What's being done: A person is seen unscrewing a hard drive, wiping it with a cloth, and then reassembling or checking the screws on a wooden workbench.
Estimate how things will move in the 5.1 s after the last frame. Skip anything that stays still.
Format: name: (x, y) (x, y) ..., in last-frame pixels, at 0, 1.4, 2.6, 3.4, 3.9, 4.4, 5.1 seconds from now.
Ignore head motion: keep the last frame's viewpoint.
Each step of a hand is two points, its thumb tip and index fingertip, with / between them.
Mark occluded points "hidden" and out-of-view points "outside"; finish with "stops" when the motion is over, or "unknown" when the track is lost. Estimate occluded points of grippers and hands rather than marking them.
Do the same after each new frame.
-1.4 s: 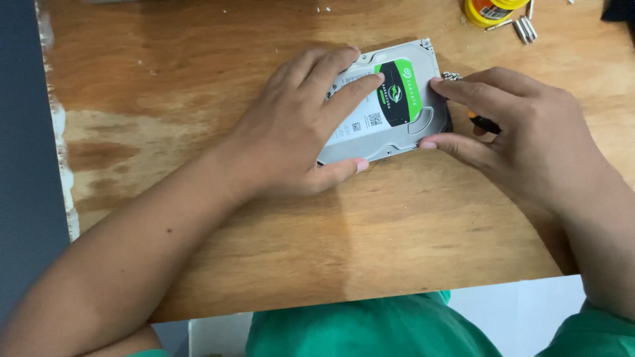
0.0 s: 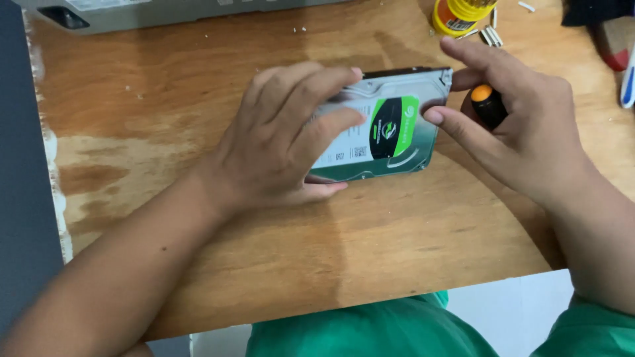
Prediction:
hard drive with green label: (365, 127) (366, 127) (368, 127) (368, 128) (381, 136) (376, 129) (368, 125)
black and orange screwdriver: (488, 105) (491, 102) (494, 107) (490, 113) (500, 125) (495, 130) (498, 119)
left hand: (353, 174)/(351, 115) (347, 174)/(348, 126) (350, 173)/(354, 135) (349, 168)/(352, 143) (351, 156)/(356, 156) (357, 151)/(354, 151) (360, 143)/(353, 146)
right hand: (428, 116)/(447, 44) (446, 92)/(451, 64) (449, 97)/(457, 67) (458, 100)/(459, 76) (462, 139)/(477, 109) (462, 123)/(464, 106) (431, 134)/(469, 99)

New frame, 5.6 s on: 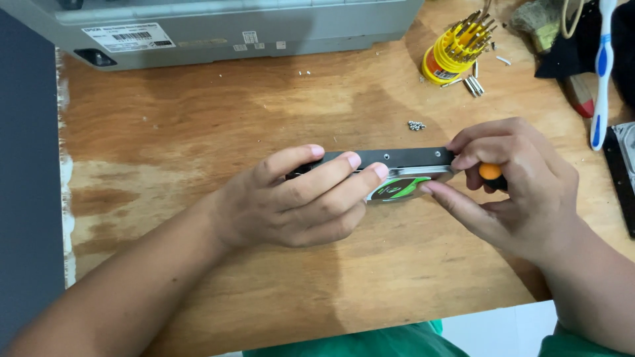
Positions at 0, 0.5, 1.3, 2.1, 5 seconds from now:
hard drive with green label: (375, 175) (377, 181) (377, 181) (352, 151) (338, 154)
black and orange screwdriver: (493, 177) (495, 180) (491, 179) (517, 105) (493, 147)
black cloth: (580, 50) (580, 50) (580, 50) (580, 50) (503, 215)
left hand: (359, 200)/(362, 194) (359, 216)/(363, 201) (360, 209)/(360, 204) (346, 202)/(333, 159) (319, 181)/(286, 123)
right hand: (422, 188)/(464, 166) (421, 195)/(466, 178) (424, 196)/(469, 174) (512, 116)/(494, 86) outside

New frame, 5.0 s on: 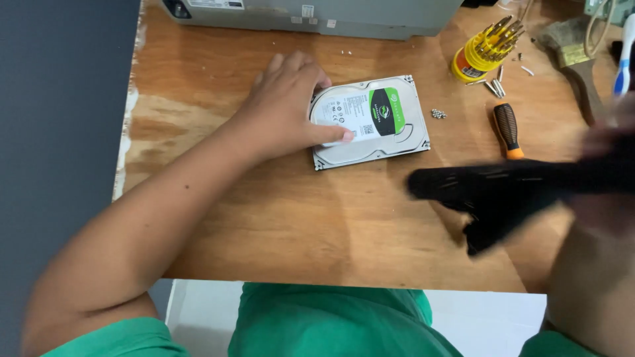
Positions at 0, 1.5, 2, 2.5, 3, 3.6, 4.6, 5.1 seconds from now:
hard drive with green label: (369, 121) (368, 117) (368, 108) (371, 100) (358, 90) (350, 87) (361, 84) (360, 84)
black cloth: (511, 193) (341, 83) (337, 71) (319, 70) (304, 85) (357, 18) (293, 80) (367, 67)
left hand: (349, 141)/(327, 88) (344, 155)/(314, 81) (337, 135)/(325, 73) (325, 133)/(324, 83) (315, 132)/(327, 73) (324, 116)/(330, 67) (316, 129)/(338, 80) (325, 125)/(336, 78)
right hand: outside (387, 131)/(381, 104) (392, 133)/(384, 104) (339, 151)/(307, 130) (353, 139)/(337, 110) (393, 94)/(392, 49) (348, 141)/(323, 121) (421, 128)/(401, 108)

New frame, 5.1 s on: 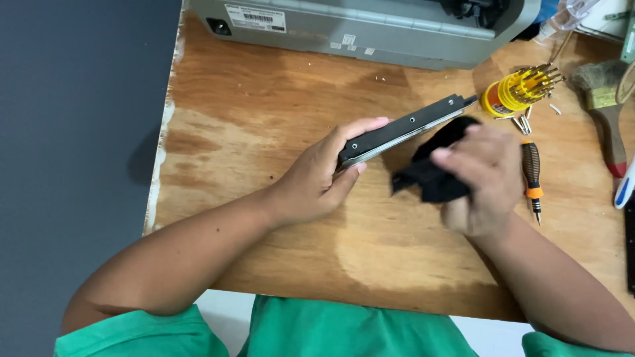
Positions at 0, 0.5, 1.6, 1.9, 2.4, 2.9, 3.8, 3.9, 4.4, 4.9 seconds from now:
hard drive with green label: (402, 130) (404, 133) (402, 127) (405, 127) (401, 132) (399, 126) (364, 121) (357, 115) (348, 98) (373, 115)
black cloth: (439, 167) (403, 169) (394, 165) (369, 169) (454, 112) (386, 133) (432, 116) (418, 116) (434, 123) (328, 169)
left hand: (363, 164)/(378, 121) (351, 168)/(383, 124) (366, 163)/(378, 114) (352, 172)/(382, 117) (368, 162)/(387, 121) (359, 164)/(363, 128) (308, 90)/(335, 92) (302, 85)/(328, 87) (293, 85)/(315, 75) (306, 94)/(365, 108)
right hand: (456, 178)/(439, 157) (403, 164)/(381, 152) (420, 165)/(406, 160) (374, 178)/(346, 179) (498, 119)/(480, 101) (378, 162)/(382, 125) (445, 129)/(448, 60) (421, 137)/(428, 78) (472, 126)/(470, 104) (343, 204)/(314, 192)

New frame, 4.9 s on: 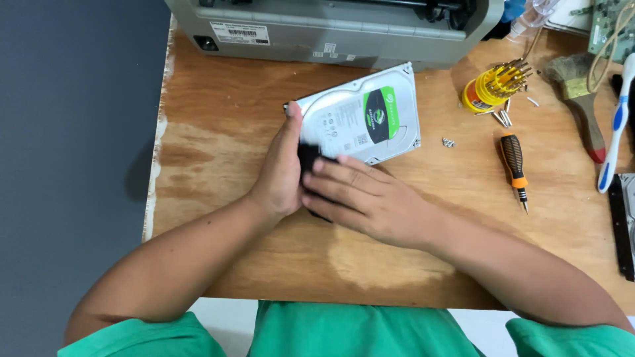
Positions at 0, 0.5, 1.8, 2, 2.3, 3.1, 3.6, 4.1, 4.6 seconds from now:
hard drive with green label: (355, 120) (351, 132) (328, 100) (332, 108) (344, 113) (333, 116) (341, 128) (359, 151) (365, 163)
black cloth: (316, 174) (348, 147) (408, 142) (374, 133) (376, 141) (348, 139) (401, 199) outside (633, 124)
left hand: (290, 104)/(348, 113) (305, 113)/(346, 100) (245, 97)/(290, 79) (257, 103)/(301, 90) (263, 104)/(313, 98) (260, 105)/(308, 94) (278, 106)/(314, 102) (309, 106)/(331, 126) (323, 126)/(339, 140)
right hand: (333, 207)/(304, 197) (331, 182)/(349, 114) (450, 143)/(430, 152) (373, 148)/(374, 113) (337, 195)/(308, 172) (340, 179)/(337, 134) (440, 245)/(394, 230) outside (383, 214)/(403, 141)

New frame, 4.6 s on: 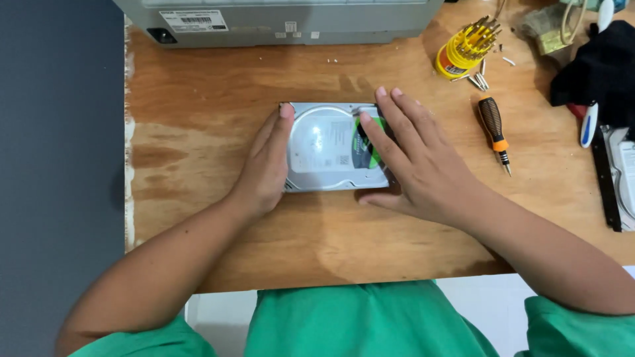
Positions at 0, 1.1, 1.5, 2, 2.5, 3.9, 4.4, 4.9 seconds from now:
hard drive with green label: (335, 146) (373, 177) stops
black and orange screwdriver: (494, 132) (494, 132) (504, 121) (457, 118) (455, 120) (526, 110) (522, 116) (518, 116)
left hand: (285, 112)/(306, 125) (349, 173)/(339, 129) (407, 208)/(406, 141) (411, 222)/(419, 140) (409, 222)/(416, 139) (428, 135)/(423, 135) (433, 135)/(424, 135) (427, 136)/(423, 137)
right hand: (357, 195)/(366, 119) (423, 191)/(418, 121) (496, 121)/(509, 93) (444, 119)/(443, 112) (442, 110)/(444, 114) (491, 105)/(500, 82) (488, 107)/(497, 89) (487, 108)/(493, 89)

